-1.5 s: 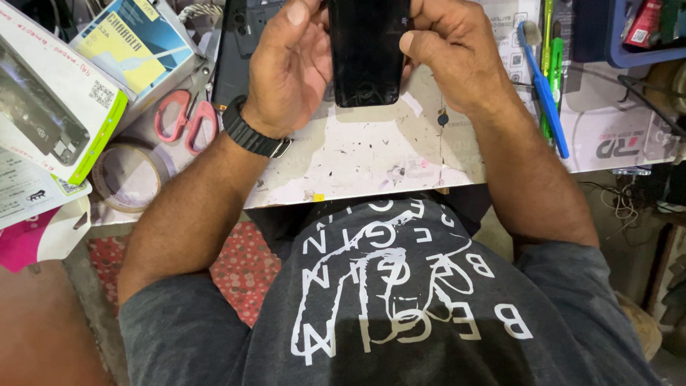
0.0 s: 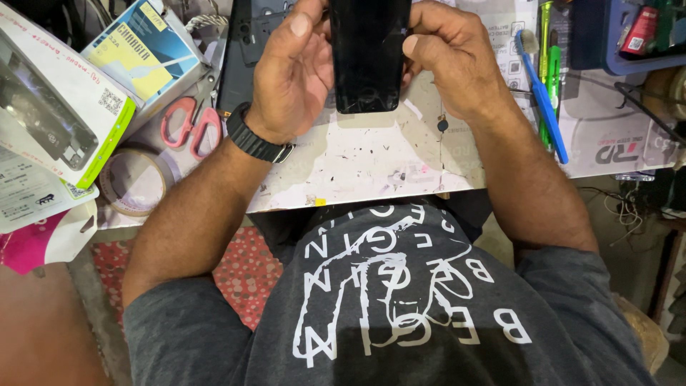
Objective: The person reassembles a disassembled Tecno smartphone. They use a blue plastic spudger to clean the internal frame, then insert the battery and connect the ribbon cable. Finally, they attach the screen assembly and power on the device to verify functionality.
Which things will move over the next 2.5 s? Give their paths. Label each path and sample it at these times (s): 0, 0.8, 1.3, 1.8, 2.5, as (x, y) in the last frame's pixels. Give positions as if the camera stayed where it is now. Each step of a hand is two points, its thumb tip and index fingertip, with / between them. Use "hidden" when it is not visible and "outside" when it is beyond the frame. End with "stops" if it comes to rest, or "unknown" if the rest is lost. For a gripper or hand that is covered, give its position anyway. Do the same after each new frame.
black smartphone: (369, 50) (368, 52) (368, 101) (373, 108) (367, 132)
right hand: (411, 45)/(387, 34) (407, 49)/(388, 40) (395, 92)/(407, 97) (388, 99)/(395, 97) (490, 184)/(499, 182)

